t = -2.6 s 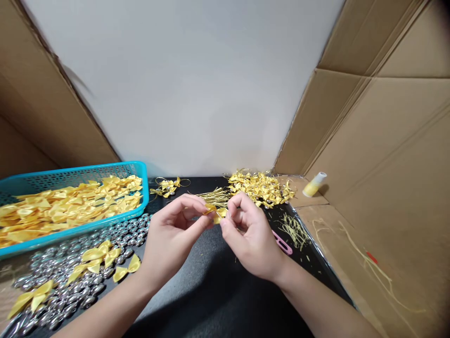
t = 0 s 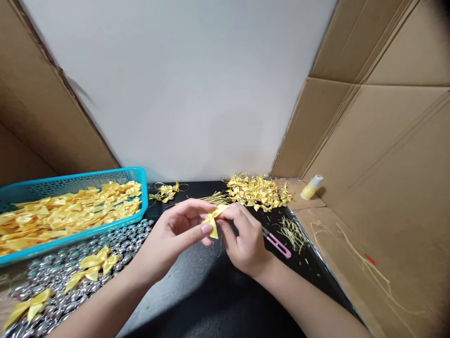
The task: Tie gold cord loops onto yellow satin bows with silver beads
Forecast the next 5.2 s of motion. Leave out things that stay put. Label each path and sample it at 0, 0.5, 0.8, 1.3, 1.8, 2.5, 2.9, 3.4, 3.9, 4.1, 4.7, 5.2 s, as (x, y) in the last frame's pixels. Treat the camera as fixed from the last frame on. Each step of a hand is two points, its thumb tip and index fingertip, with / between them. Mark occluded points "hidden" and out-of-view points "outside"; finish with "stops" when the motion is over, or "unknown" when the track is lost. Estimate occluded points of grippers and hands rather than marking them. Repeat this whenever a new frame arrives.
yellow satin bow: (212, 220) (203, 211) (206, 212) (206, 214) (206, 215) (206, 217) (208, 220) (210, 216) (212, 216) (214, 216) (216, 220) (215, 223)
gold cord: (222, 239) (228, 245) (229, 250) (229, 252) (231, 255) (228, 254) (229, 254) (229, 250) (229, 248) (229, 248) (215, 238) (213, 240)
left hand: (215, 225)/(215, 213) (204, 215)/(201, 197) (207, 220)/(209, 199) (203, 222)/(208, 201) (204, 223)/(208, 201) (205, 225)/(208, 203) (211, 228)/(212, 205) (212, 221)/(214, 203) (217, 220)/(213, 206) (217, 219)/(215, 205) (221, 220)/(221, 206) (221, 224)/(225, 210)
right hand: (222, 221)/(215, 227) (223, 217)/(219, 224) (220, 221)/(215, 226) (220, 222)/(216, 229) (220, 224)/(215, 230) (219, 222)/(215, 229) (219, 221)/(216, 228) (219, 218)/(215, 225) (219, 217)/(216, 225) (217, 216)/(215, 225) (218, 213)/(215, 215) (217, 217)/(219, 220)

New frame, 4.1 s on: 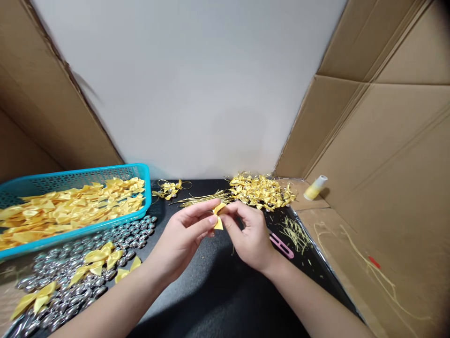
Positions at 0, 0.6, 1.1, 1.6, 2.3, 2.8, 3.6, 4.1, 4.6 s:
yellow satin bow: (218, 215) (220, 219) (219, 222) (220, 221) (220, 224) (218, 221) (224, 230) (223, 229) (249, 232)
gold cord: (233, 247) (219, 237) (217, 238) (217, 238) (220, 241) (218, 241) (237, 208) (237, 207) (248, 215)
left hand: (222, 217)/(219, 204) (225, 219)/(225, 205) (224, 223)/(228, 209) (224, 224)/(228, 210) (226, 225)/(231, 210) (224, 222)/(229, 208) (227, 236)/(231, 223) (225, 232)/(229, 221) (145, 247)/(149, 243)
right hand: (221, 215)/(219, 224) (222, 211)/(219, 214) (221, 216)/(222, 219) (224, 210)/(223, 212) (218, 213)/(220, 218) (217, 215)/(218, 216) (254, 180)/(255, 186) (255, 182)/(255, 180) (249, 189)/(249, 188)

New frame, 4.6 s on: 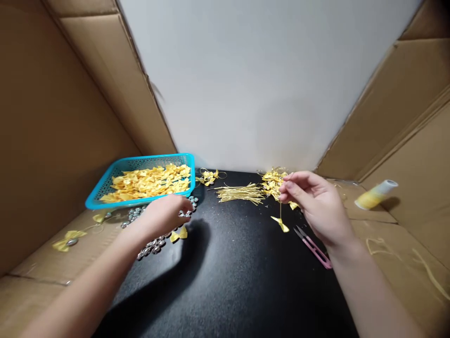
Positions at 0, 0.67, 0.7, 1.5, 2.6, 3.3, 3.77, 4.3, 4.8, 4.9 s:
yellow satin bow: (281, 223) (274, 233) (275, 234) (273, 235) (266, 247) (264, 250) (277, 244) (276, 245) (263, 232) (261, 232)
gold cord: (281, 207) (275, 212) (275, 212) (271, 216) (271, 224) (271, 225) (276, 223) (276, 229) (266, 218) (265, 218)
silver bead: hidden hidden hidden (251, 174) (266, 178) (263, 179) (264, 183) (269, 190) (266, 195) (266, 196)
left hand: (190, 218)/(192, 216) (156, 226)/(156, 223) (159, 228)/(160, 224) (251, 173)/(252, 172) (265, 184)/(263, 177) (267, 182)/(260, 180) (264, 188)/(261, 182) (260, 196)/(270, 191) (260, 191)/(265, 192) (262, 193)/(267, 193)
right hand: (284, 181)/(284, 181) (278, 188)/(278, 188) (277, 189)/(278, 189) (270, 191)/(268, 192) (272, 191)/(273, 197) (269, 196)/(270, 200) (272, 196)/(272, 199) (271, 199)/(272, 202) (267, 196)/(267, 196) (267, 196)/(265, 197)

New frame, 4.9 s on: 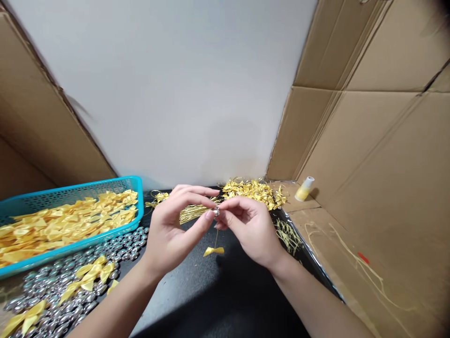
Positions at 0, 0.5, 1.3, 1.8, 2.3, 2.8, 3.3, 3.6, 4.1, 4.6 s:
yellow satin bow: (214, 251) (219, 257) (211, 230) (225, 250) (217, 248) (207, 233) (203, 247) (219, 251) (237, 224) (239, 228)
gold cord: (217, 235) (219, 239) (212, 218) (218, 226) (212, 218) (194, 206) (206, 224) (220, 226) (244, 208) (253, 214)
silver bead: (216, 212) (215, 216) (211, 213) (213, 216) (212, 223) (208, 235) (202, 252) (221, 251) hidden hidden
left hand: (212, 210)/(216, 210) (213, 214)/(214, 215) (212, 205)/(209, 213) (204, 194)/(200, 204) (201, 193)/(198, 199) (184, 180)/(182, 193) (206, 200)/(203, 208) (217, 212)/(217, 207) (244, 229)/(244, 226) (243, 233)/(245, 225)
right hand: (217, 212)/(216, 213) (210, 221)/(213, 215) (208, 218)/(210, 209) (211, 218)/(213, 218) (208, 225)/(208, 224) (208, 234)/(209, 234) (208, 221)/(204, 210) (214, 212)/(218, 210) (248, 180)/(249, 183) (259, 176)/(260, 183)

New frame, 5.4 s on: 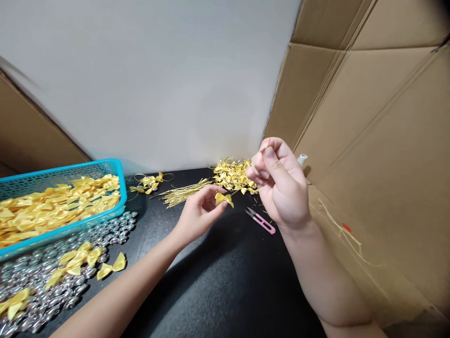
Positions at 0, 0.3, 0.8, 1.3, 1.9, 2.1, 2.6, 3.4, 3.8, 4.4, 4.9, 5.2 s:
yellow satin bow: (224, 199) (223, 199) (219, 195) (212, 198) (211, 200) (207, 198) (201, 197) (207, 183) (210, 181) (200, 196) (201, 192) (202, 188)
gold cord: (240, 188) (242, 184) (244, 178) (231, 199) (220, 194) (220, 191) (220, 192) (225, 181) (220, 186) (221, 194) (237, 181) (238, 170)
silver bead: hidden hidden (211, 197) (211, 204) (205, 199) (199, 197) (195, 197) (200, 189) (203, 185) (193, 187) stops
left hand: (227, 203)/(225, 196) (226, 202)/(227, 191) (222, 196)/(215, 186) (215, 202)/(213, 186) (212, 200)/(209, 187) (208, 197)/(200, 187) (199, 197)/(185, 189) (211, 189)/(208, 185) (209, 191)/(208, 187) (199, 189)/(196, 190) (197, 195)/(196, 191) (199, 196)/(196, 191)
right hand: (263, 141)/(263, 154) (272, 134)/(275, 146) (282, 131)/(283, 140) (225, 212)/(222, 203) (218, 198)/(237, 200) (211, 200)/(237, 199) (204, 203)/(239, 201) (212, 190)/(237, 191) (208, 189)/(213, 190) (246, 169)/(252, 154) (269, 153)/(297, 154) (251, 167)/(269, 157)

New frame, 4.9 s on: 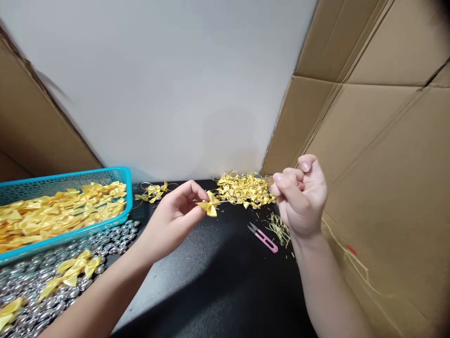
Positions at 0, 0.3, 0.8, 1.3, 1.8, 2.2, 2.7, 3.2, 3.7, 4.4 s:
yellow satin bow: (210, 205) (211, 201) (216, 213) (215, 213) (220, 209) (220, 208) (221, 201) (228, 220) (234, 230) (233, 217)
gold cord: (245, 196) (247, 186) (237, 216) (226, 213) (234, 214) (233, 224) (236, 221) (238, 219) (250, 212) (249, 210)
silver bead: (203, 201) (204, 202) (208, 213) (204, 216) (213, 211) (213, 209) (210, 206) (215, 217) (226, 227) hidden
left hand: (205, 208)/(205, 204) (208, 210)/(206, 204) (213, 216)/(211, 215) (208, 219)/(204, 224) (215, 217)/(212, 208) (214, 214)/(206, 209) (215, 214)/(203, 206) (224, 220)/(228, 210) (237, 235)/(241, 229) (238, 221)/(235, 219)
right hand: (276, 172)/(302, 175) (259, 184)/(277, 176) (230, 221)/(258, 222) (231, 216)/(258, 221) (227, 218)/(231, 206) (221, 212)/(225, 206) (222, 209)/(225, 210) (230, 200)/(229, 184) (279, 171)/(282, 171) (269, 167)/(266, 171)

